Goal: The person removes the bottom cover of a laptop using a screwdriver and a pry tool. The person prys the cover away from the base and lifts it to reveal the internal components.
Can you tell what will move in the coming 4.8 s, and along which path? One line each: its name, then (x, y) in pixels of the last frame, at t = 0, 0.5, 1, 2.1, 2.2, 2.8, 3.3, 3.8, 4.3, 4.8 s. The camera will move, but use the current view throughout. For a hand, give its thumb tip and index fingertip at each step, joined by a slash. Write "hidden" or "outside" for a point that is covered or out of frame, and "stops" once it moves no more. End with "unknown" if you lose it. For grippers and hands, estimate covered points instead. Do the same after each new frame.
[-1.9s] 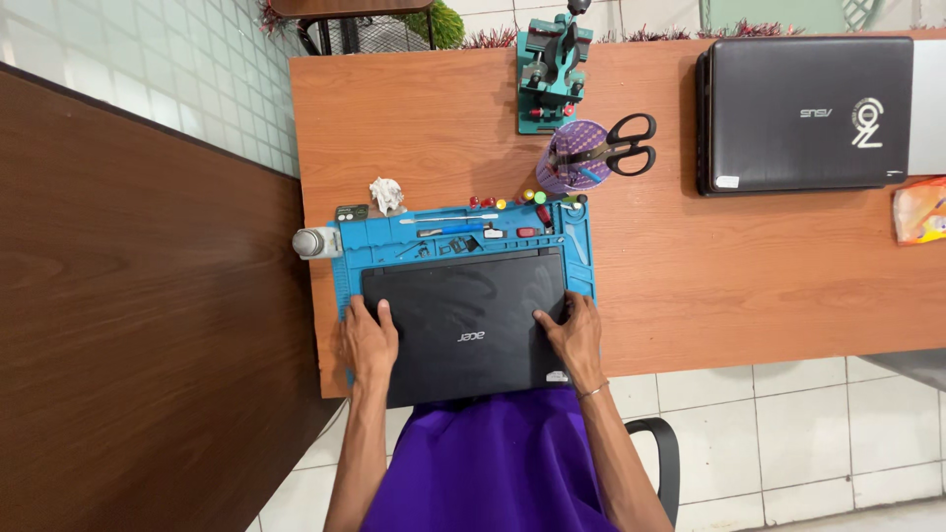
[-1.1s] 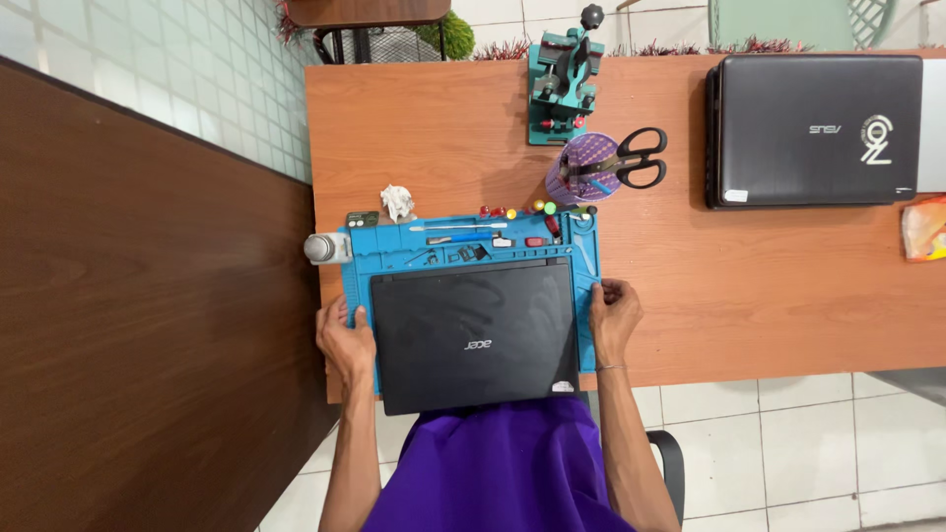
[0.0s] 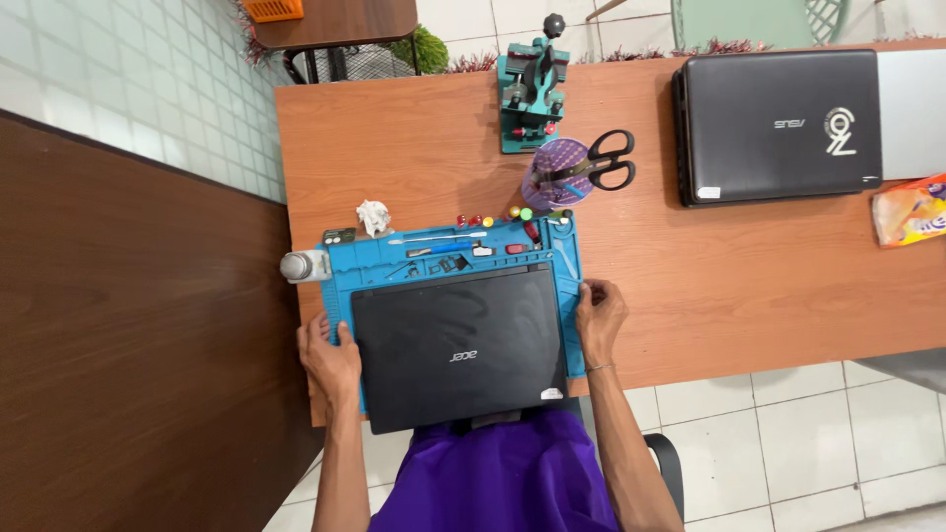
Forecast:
black Acer laptop: (460, 347) (460, 347) (460, 347) (460, 347) (460, 347) (460, 347) (467, 349) (470, 347) (479, 347) (506, 337)
left hand: (341, 325)/(327, 313) (348, 329)/(332, 319) (362, 334)/(354, 322) (397, 340)/(360, 326) (396, 339)/(357, 326) (390, 355)/(360, 334) (399, 366)/(371, 339) (401, 365)/(377, 336) (403, 363)/(388, 334) (437, 358)/(429, 327)
right hand: (585, 284)/(586, 284) (584, 291)/(587, 290) (584, 305)/(585, 301) (550, 332)/(559, 318) (550, 334)/(558, 319) (552, 329)/(559, 312) (550, 326)/(556, 308) (556, 323)/(562, 305) (564, 323)/(575, 302) (593, 310)/(603, 291)

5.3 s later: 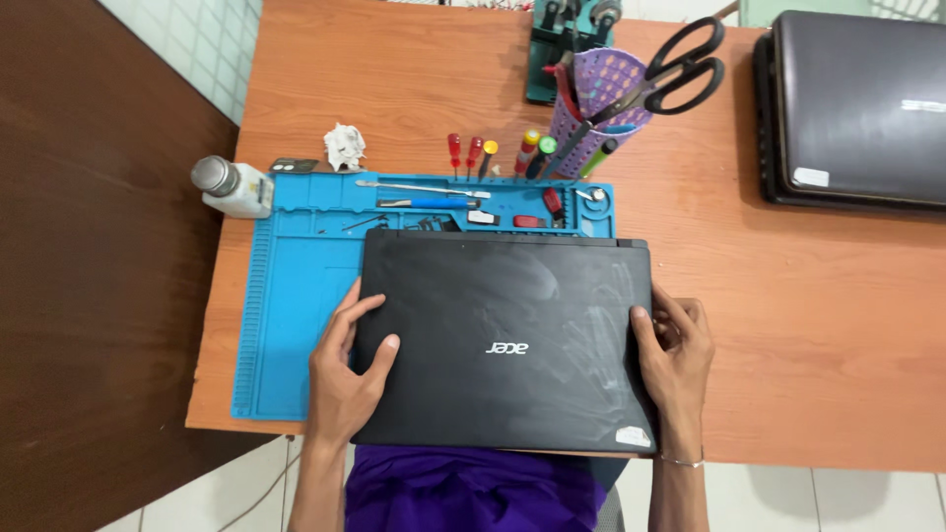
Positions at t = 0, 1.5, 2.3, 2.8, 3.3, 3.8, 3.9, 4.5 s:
left hand: (394, 338)/(382, 297) (515, 450)/(516, 358) (514, 445)/(513, 371) (516, 442)/(530, 393) (521, 440)/(526, 404) (519, 438)/(515, 413) (518, 440)/(517, 415) (537, 384)/(534, 353)
right hand: (636, 308)/(651, 282) (622, 294)/(648, 278) (613, 338)/(649, 279) (598, 456)/(623, 331) (601, 462)/(636, 333) (609, 466)/(645, 330) (611, 441)/(649, 328) (609, 433)/(631, 349)

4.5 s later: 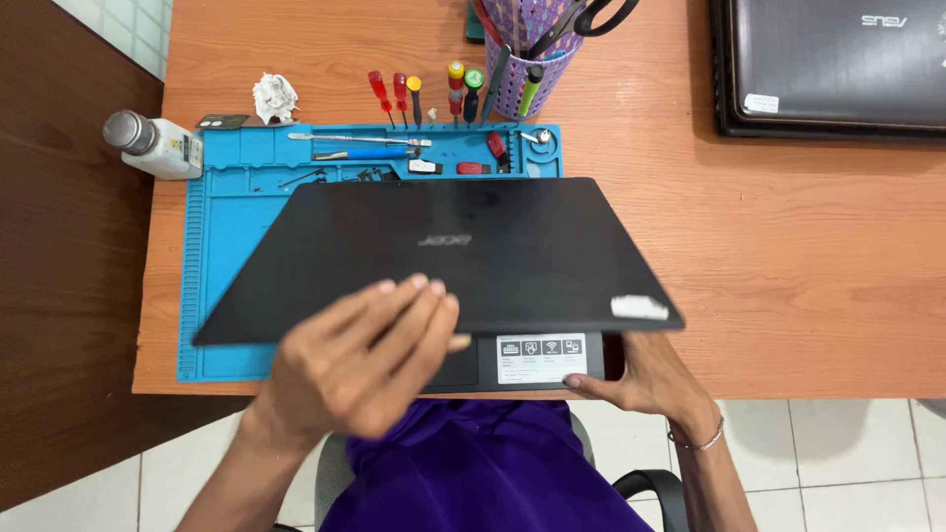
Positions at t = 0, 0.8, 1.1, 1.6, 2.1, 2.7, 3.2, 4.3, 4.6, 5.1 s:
black Acer laptop: (443, 281) (444, 289) (448, 286) (448, 282) (460, 293) (457, 298) (457, 298) (373, 330) (230, 288) (167, 292)
left hand: (458, 332)/(449, 299) (461, 197)/(448, 172) (462, 226)/(452, 198) (430, 354)/(453, 320) (445, 394)/(469, 367) (451, 398)/(473, 371) (454, 380)/(445, 325) (447, 454)/(452, 411) (263, 446)/(152, 412) outside
right hand: (571, 387)/(591, 301) (565, 381)/(582, 287) (561, 371)/(581, 284) (585, 336)/(598, 291) (631, 283)/(618, 261) (608, 293)/(611, 261) (579, 290)/(603, 269) (561, 250)/(543, 183) (367, 299)/(362, 262) (378, 302)/(386, 270)

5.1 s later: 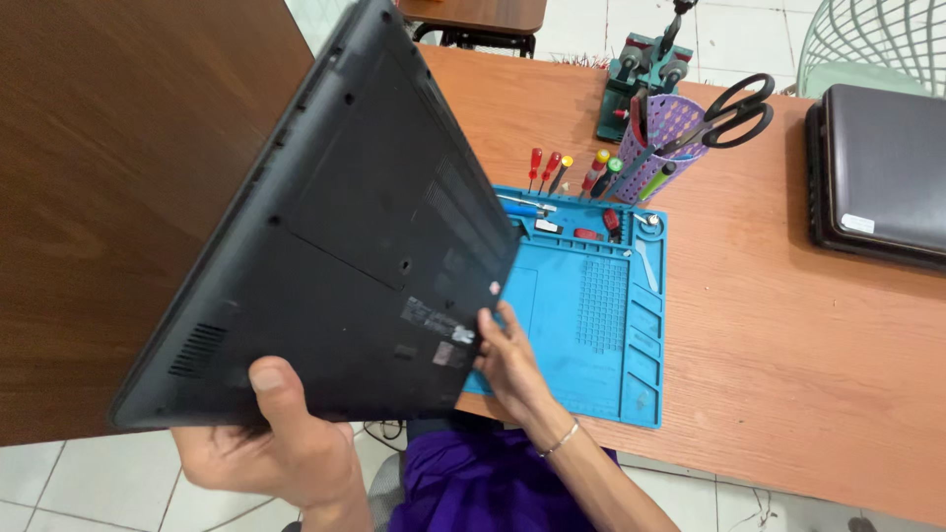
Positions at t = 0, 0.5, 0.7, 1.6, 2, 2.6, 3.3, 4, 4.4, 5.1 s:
black Acer laptop: (370, 259) (507, 309) (536, 327) (551, 327) (560, 334) stops
left hand: (264, 361)/(254, 347) (374, 355)/(346, 315) (418, 345)/(396, 312) (474, 340)/(422, 309) (478, 337)/(428, 304) (479, 335)/(430, 307) (466, 321)/(449, 310) (460, 311)/(445, 305) (458, 299)/(442, 313) (456, 291)/(443, 306)
right hand: (485, 316)/(487, 299) (641, 328)/(643, 305) (662, 345)/(673, 321) (651, 335)/(686, 319) (649, 332)/(683, 322) (646, 340)/(683, 323) (661, 350)/(698, 331) (671, 318)/(702, 331) (678, 308)/(708, 332) (692, 311)/(702, 324)

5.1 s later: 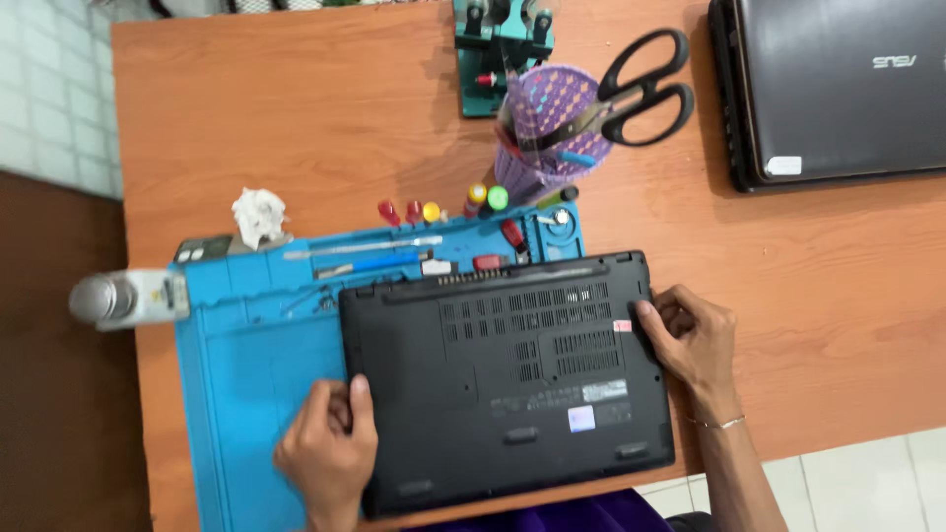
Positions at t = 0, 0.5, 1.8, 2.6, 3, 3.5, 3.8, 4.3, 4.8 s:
left hand: (357, 377)/(348, 401) (346, 386)/(339, 400) (355, 414)/(337, 423) (351, 407)/(339, 413) (350, 405)/(339, 401) (361, 405)/(340, 389) (356, 407)/(340, 389) (365, 406)/(347, 389) (491, 434)/(486, 411)
right hand: (641, 305)/(653, 314) (637, 302)/(650, 309) (639, 360)/(646, 349) (643, 338)/(645, 328) (644, 334)/(645, 327) (631, 344)/(640, 337) (636, 340)/(643, 338) (628, 347)/(649, 326) (568, 421)/(565, 380)

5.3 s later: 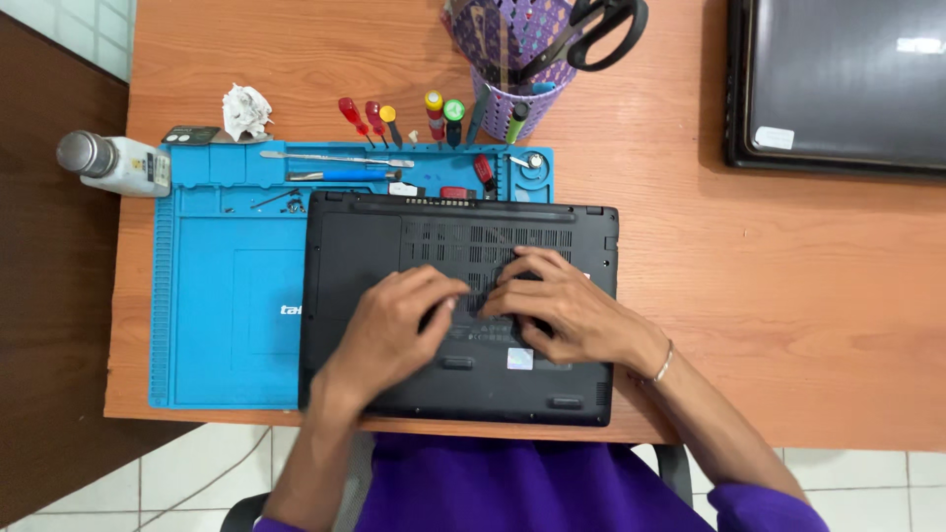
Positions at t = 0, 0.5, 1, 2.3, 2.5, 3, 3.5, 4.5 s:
left hand: (450, 303)/(461, 289) (441, 272)/(452, 262) (438, 269)/(450, 259) (429, 270)/(441, 265) stops
right hand: (530, 331)/(487, 316) (525, 325)/(468, 311) (509, 336)/(443, 334) (509, 352)/(447, 362) (506, 349)/(441, 359) (511, 352)/(428, 357) stops

